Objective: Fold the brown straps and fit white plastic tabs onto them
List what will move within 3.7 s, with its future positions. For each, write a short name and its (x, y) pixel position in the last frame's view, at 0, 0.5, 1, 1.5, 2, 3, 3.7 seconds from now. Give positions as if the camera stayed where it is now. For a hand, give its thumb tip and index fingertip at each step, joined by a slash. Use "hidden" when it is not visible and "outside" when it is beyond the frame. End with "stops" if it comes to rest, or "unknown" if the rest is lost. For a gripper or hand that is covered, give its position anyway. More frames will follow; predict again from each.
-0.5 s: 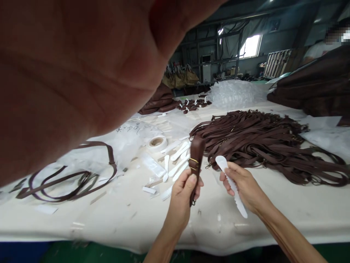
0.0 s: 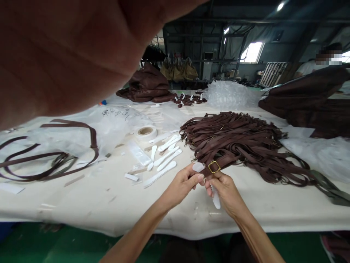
brown strap with brass buckle: (209, 170) (210, 180) (209, 184) (211, 183) (208, 185) (211, 189) (206, 186)
white plastic tab: (211, 187) (206, 192) (203, 189) (201, 186) (204, 187) (204, 182) (208, 171)
left hand: (204, 175)/(205, 178) (198, 185)/(202, 183) (197, 187)/(199, 181) (196, 188)/(200, 183) (197, 188)/(201, 185) (201, 189)/(207, 182) (213, 181)/(212, 185)
right hand: (206, 177)/(206, 185) (205, 194)/(210, 205) (205, 187)/(206, 191) (202, 182)/(201, 187) (206, 181)/(203, 181) (200, 165)/(203, 171) (206, 158)/(209, 164)

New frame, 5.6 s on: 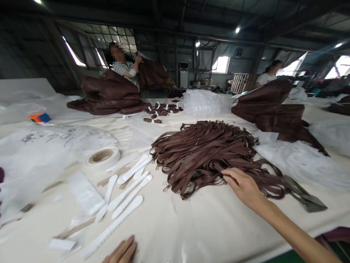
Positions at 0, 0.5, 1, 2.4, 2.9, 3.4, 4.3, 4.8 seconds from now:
brown strap with brass buckle: hidden hidden hidden (217, 195) (224, 194) (248, 218) (218, 204) (173, 249)
right hand: (227, 182)/(218, 177) (210, 156)/(202, 151) (204, 189)/(198, 172) (231, 151)/(225, 156) (231, 139)/(227, 144) (240, 150)/(229, 150) (250, 129)/(253, 122) (197, 193)/(194, 168)

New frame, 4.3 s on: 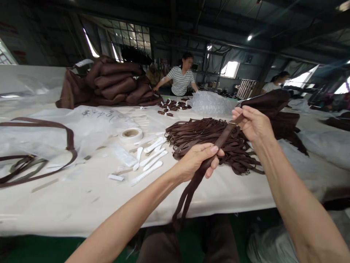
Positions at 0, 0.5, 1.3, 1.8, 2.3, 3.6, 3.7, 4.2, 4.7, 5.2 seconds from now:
brown strap with brass buckle: (214, 150) (191, 164) (181, 115) (195, 111) (202, 181) (194, 187) (193, 189) (195, 186) (180, 186) (174, 186)
left hand: (218, 144)/(221, 153) (215, 133)/(215, 141) (169, 173)/(173, 174) (179, 157)/(183, 163) (174, 189)/(172, 191) (169, 179)/(169, 182) (168, 178)/(168, 181) (167, 176)/(167, 179) (170, 179)/(169, 182) (169, 181)/(171, 184)
right hand: (237, 117)/(239, 113) (205, 140)/(204, 132) (193, 83)/(187, 82) (210, 86)/(207, 84) (230, 184)/(233, 187) (204, 190)/(198, 191) (203, 192)/(197, 198) (204, 179)/(197, 191) (188, 184)/(190, 188) (183, 181)/(185, 185)

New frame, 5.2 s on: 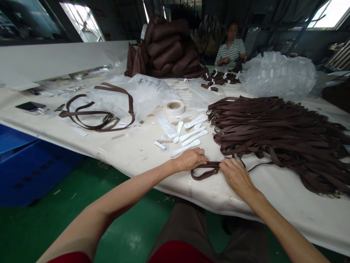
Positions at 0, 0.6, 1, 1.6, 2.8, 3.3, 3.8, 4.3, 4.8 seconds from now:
brown strap with brass buckle: (211, 168) (215, 166) (217, 167) (213, 172) hidden hidden (207, 106) (248, 148) (233, 163)
white plastic tab: hidden hidden hidden (190, 127) (206, 135) (233, 127) (266, 150) (243, 156) (226, 172)
left hand: (207, 161)/(207, 164) (206, 170)/(208, 161) (209, 169)/(207, 169) (204, 174)/(204, 173) unknown
right hand: (222, 167)/(222, 171) (224, 169)/(218, 164) (225, 171)/(219, 166) (183, 129)/(184, 133) (202, 125)/(205, 125) (234, 125)/(238, 126) (279, 136)/(278, 145) (254, 151)/(252, 157) (229, 177)/(229, 185)

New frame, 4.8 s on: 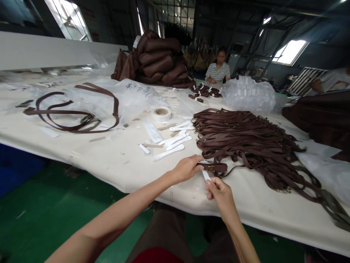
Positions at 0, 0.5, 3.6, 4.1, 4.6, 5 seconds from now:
brown strap with brass buckle: (213, 168) (209, 172) (222, 105) stops
white plastic tab: (207, 176) (202, 174) (224, 104) stops
pile of brown straps: (246, 142) (246, 142) (246, 142) (246, 142) (246, 142) (242, 136)
right hand: (207, 178)/(207, 187) (204, 176)/(205, 177) outside unknown

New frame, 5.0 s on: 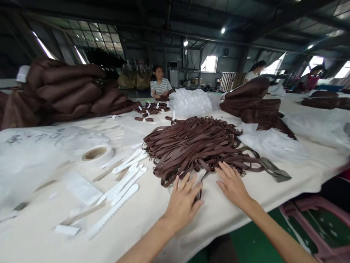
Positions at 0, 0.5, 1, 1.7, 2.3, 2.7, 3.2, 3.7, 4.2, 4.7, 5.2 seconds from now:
pile of brown straps: (194, 146) (197, 138) (201, 136) (185, 154) stops
brown strap with brass buckle: hidden hidden hidden (206, 162) (222, 113) (250, 84) (257, 3) (223, 99) (253, 82) (237, 98) (238, 92)
left hand: (196, 198)/(199, 186) (171, 159)/(172, 153) (157, 172)/(163, 170) (195, 167)/(199, 155) (199, 136)/(195, 148) (204, 153)/(204, 158) (188, 155)/(186, 159) unknown
right hand: (220, 179)/(214, 170) (225, 163)/(210, 157) (214, 150)/(210, 147) (216, 158)/(217, 162) (251, 95)/(252, 101) (266, 19)/(272, 40) (307, 41)/(301, 51) (273, 86)/(265, 88) (273, 51)/(268, 48) (240, 14)/(248, 6) (236, 12)/(240, 1)

